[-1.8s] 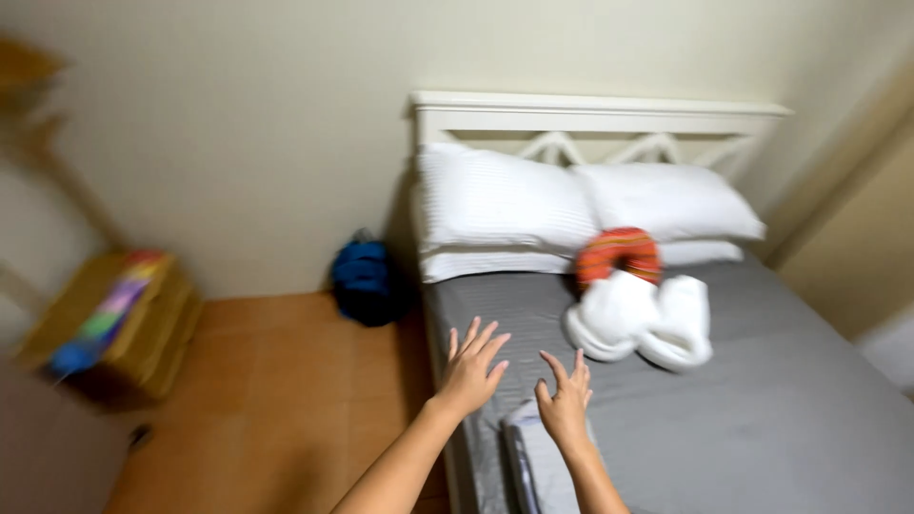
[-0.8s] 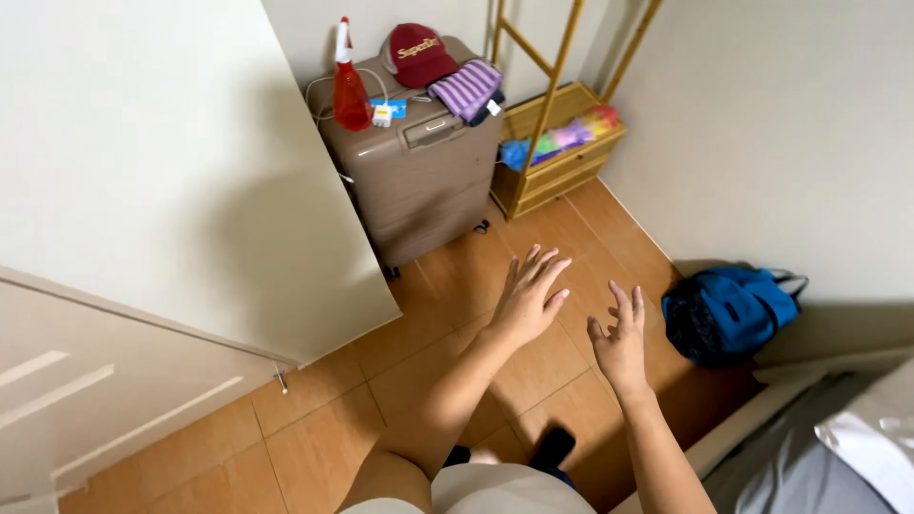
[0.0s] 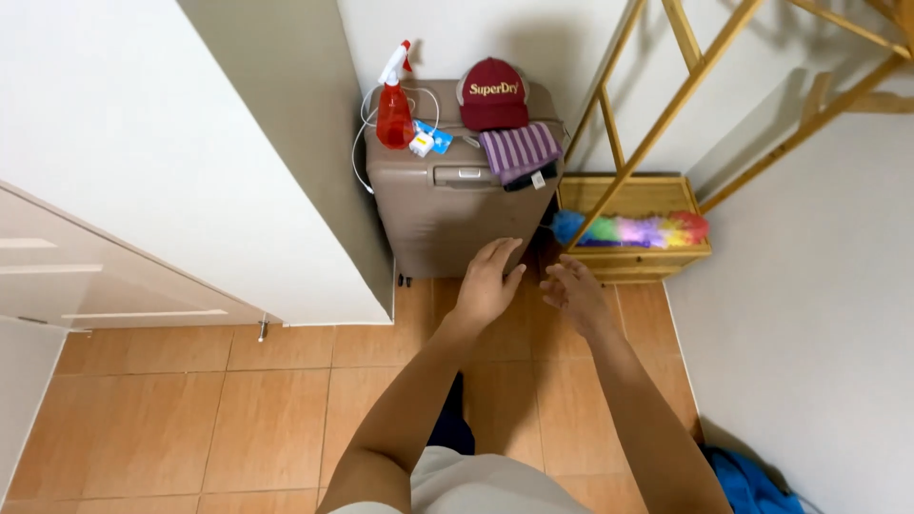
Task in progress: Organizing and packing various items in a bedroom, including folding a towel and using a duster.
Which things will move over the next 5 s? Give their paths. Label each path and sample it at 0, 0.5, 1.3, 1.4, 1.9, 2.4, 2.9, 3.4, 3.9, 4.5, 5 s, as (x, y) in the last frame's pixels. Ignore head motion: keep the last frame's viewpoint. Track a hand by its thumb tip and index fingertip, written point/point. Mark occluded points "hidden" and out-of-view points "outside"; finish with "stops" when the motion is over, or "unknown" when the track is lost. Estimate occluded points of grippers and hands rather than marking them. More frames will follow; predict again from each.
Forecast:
maroon SuperDry cap: (493, 94) (493, 94) (504, 46) outside outside outside outside outside stops
purple striped cloth: (518, 150) (518, 150) (518, 150) (518, 150) (518, 150) hidden hidden hidden (542, 114) (535, 95) (497, 52)
dark folded cloth: (531, 178) (531, 178) (531, 178) (531, 178) (531, 178) (531, 178) (531, 178) (531, 178) (531, 178) (543, 136) (554, 96)
left hand: (522, 265)/(518, 239) (501, 154)/(495, 140) (490, 101)/(489, 102) (509, 73)/(511, 74) outside outside outside/(622, 2) (605, 16)/(607, 22) (537, 114)/(530, 104) (540, 101)/(527, 69) (490, 51)/(488, 49)
right hand: (559, 268)/(564, 256) (541, 180)/(544, 189) (524, 145)/(524, 156) (523, 138)/(521, 145) outside outside outside (638, 14)/(641, 15) (558, 117)/(568, 123) (540, 90)/(550, 92) (582, 78)/(588, 81)

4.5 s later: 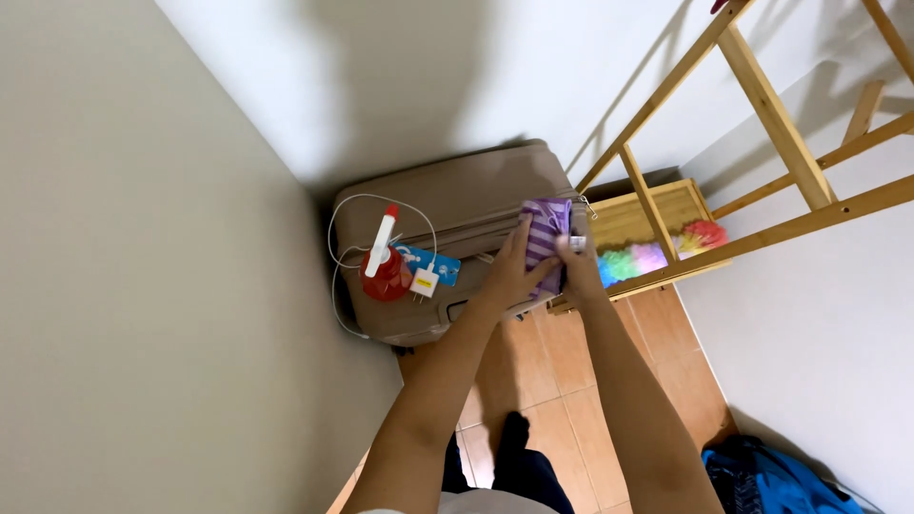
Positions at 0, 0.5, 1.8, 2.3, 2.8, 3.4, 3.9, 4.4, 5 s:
purple striped cloth: (544, 243) (479, 172) (369, 330) (346, 290) (353, 282) (376, 299) (384, 304) (378, 292) (515, 300)
dark folded cloth: (547, 250) (556, 219) (513, 186) stops
red spray bottle: (383, 266) (383, 266) (383, 266) (422, 210) (449, 175) (464, 176) stops
white charger with cable: (424, 281) (424, 281) (424, 281) (424, 281) (424, 281) (411, 258) (435, 152) (441, 242) (421, 262)
left hand: (556, 268)/(529, 214) (470, 180)/(466, 172) (366, 353)/(347, 339) (355, 319)/(339, 301) (366, 311)/(351, 291) (382, 330)/(367, 314) (385, 329)/(373, 313) (401, 305)/(386, 285) (516, 311)/(507, 295)
right hand: (550, 237)/(561, 225) (603, 203)/(610, 198) (375, 249)/(371, 207) (408, 215)/(406, 193) (437, 191)/(447, 165) (402, 223)/(398, 200) (445, 174)/(446, 140) (459, 221)/(454, 194) (545, 303)/(535, 295)

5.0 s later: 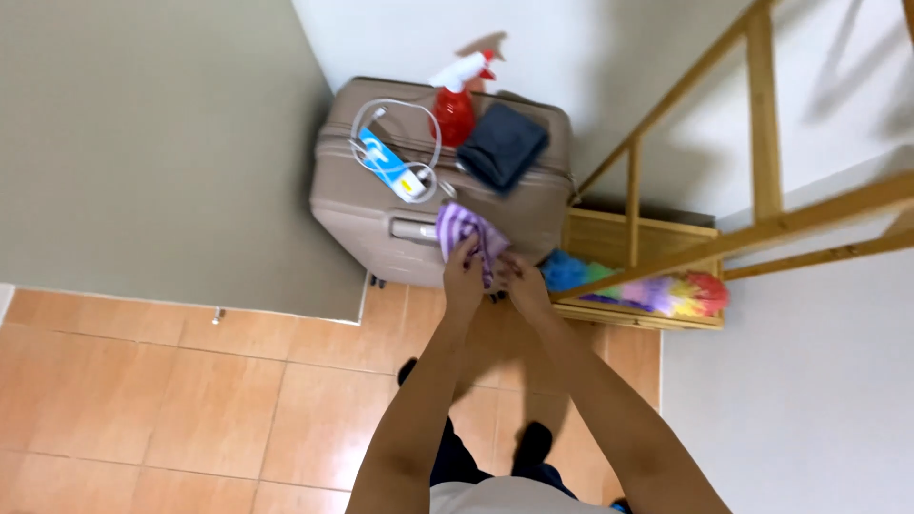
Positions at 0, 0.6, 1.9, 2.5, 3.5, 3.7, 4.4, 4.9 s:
purple striped cloth: (470, 236) (710, 405) (742, 373) (693, 360) (686, 340) (694, 359) (694, 359) hidden
rainbow duster with purple handle: (634, 287) (634, 287) (634, 287) (634, 287) (734, 293) (735, 328) outside outside
left hand: (470, 253)/(467, 233) (632, 396)/(646, 379) (660, 349)/(659, 343) (631, 309)/(631, 297) (674, 301)/(670, 295) (682, 335)/(671, 328) outside outside
right hand: (505, 260)/(498, 249) (664, 357)/(636, 360) (702, 347)/(701, 342) (686, 330)/(678, 326) (685, 307)/(688, 295) (654, 341)/(656, 325) (551, 489)/(533, 487) outside

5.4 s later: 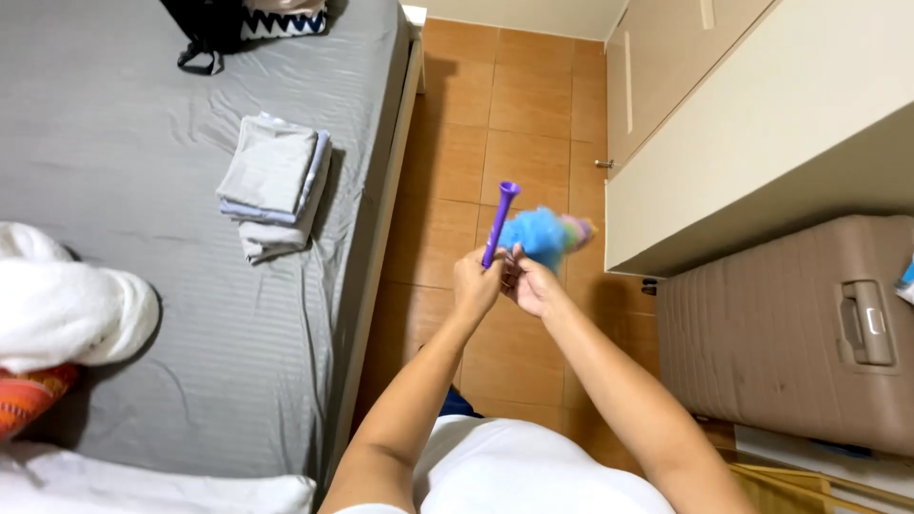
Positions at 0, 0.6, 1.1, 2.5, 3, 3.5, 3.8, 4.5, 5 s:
rainbow duster with purple handle: (540, 236) (537, 97) outside outside outside outside outside outside (564, 9)
left hand: (498, 253)/(500, 251) (402, 157)/(407, 180) (369, 97)/(376, 104) (440, 40)/(435, 39) (440, 41)/(440, 28) (458, 44)/(465, 39) (458, 38)/(458, 31) (472, 98)/(470, 101) (486, 104)/(486, 110)
right hand: (518, 246)/(500, 256) (493, 127)/(481, 131) (430, 38)/(421, 46) (477, 8)/(471, 13) outside (515, 3)/outside (510, 13)/(511, 6) (509, 53)/(508, 47) (540, 93)/(539, 92)

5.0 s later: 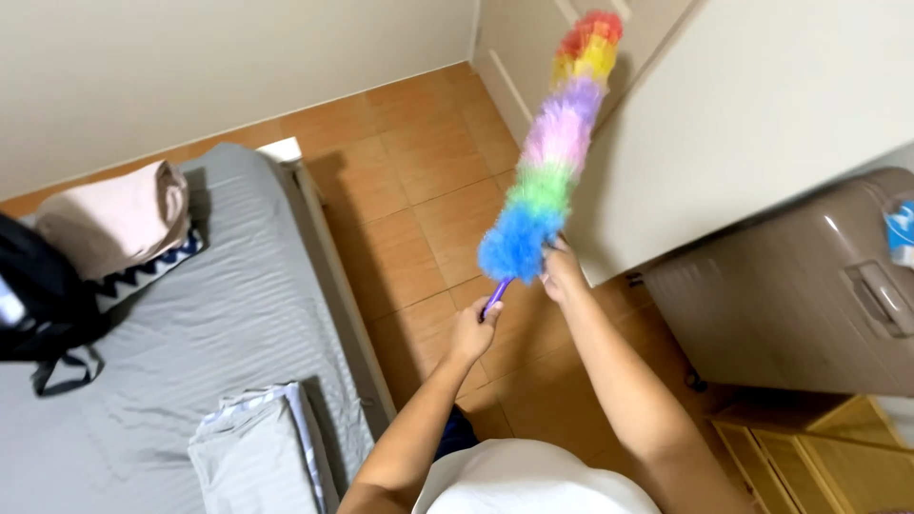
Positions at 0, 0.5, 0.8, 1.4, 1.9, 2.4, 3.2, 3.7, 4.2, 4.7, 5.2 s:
rainbow duster with purple handle: (546, 174) (626, 210) (517, 193) (321, 214) (261, 197) (217, 214) hidden hidden hidden hidden hidden
left hand: (501, 303)/(498, 301) (520, 332)/(514, 321) (475, 338)/(466, 325) (361, 333)/(358, 326) (322, 290)/(316, 285) (356, 275)/(358, 270) outside outside outside outside outside
right hand: (536, 243)/(531, 239) (560, 264)/(555, 262) (496, 252)/(491, 254) (375, 283)/(372, 282) (329, 269)/(331, 276) (370, 258)/(361, 269) outside/(772, 502) outside outside outside outside

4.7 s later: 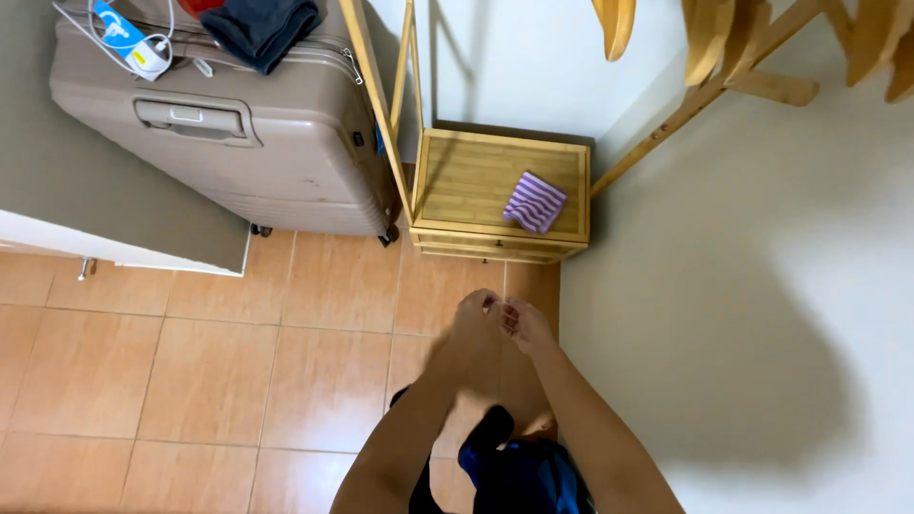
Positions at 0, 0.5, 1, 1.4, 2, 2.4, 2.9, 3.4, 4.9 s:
purple striped cloth: (534, 201) (534, 201) (534, 201) (534, 201) (534, 201) (545, 210) (483, 197) (512, 166) (482, 244)
bamboo cabinet flap door: (497, 244) (497, 244) (511, 254) (507, 264) (503, 271) (505, 287) (505, 287) (505, 287) (508, 251)
left hand: (499, 303)/(497, 299) (497, 261)/(502, 254) (496, 261)/(502, 252) (497, 262)/(502, 258) (501, 270)/(503, 267) (553, 231)/(551, 212) (498, 214)/(488, 205) (526, 188)/(523, 175) (479, 254)/(484, 244)
right hand: (512, 298)/(508, 301) (520, 257)/(516, 261) (518, 245)/(511, 246) (512, 255)/(506, 255) (504, 277)/(503, 272) (509, 287)/(511, 280) (538, 235)/(547, 223) (540, 231)/(549, 222) (522, 243)/(517, 242)

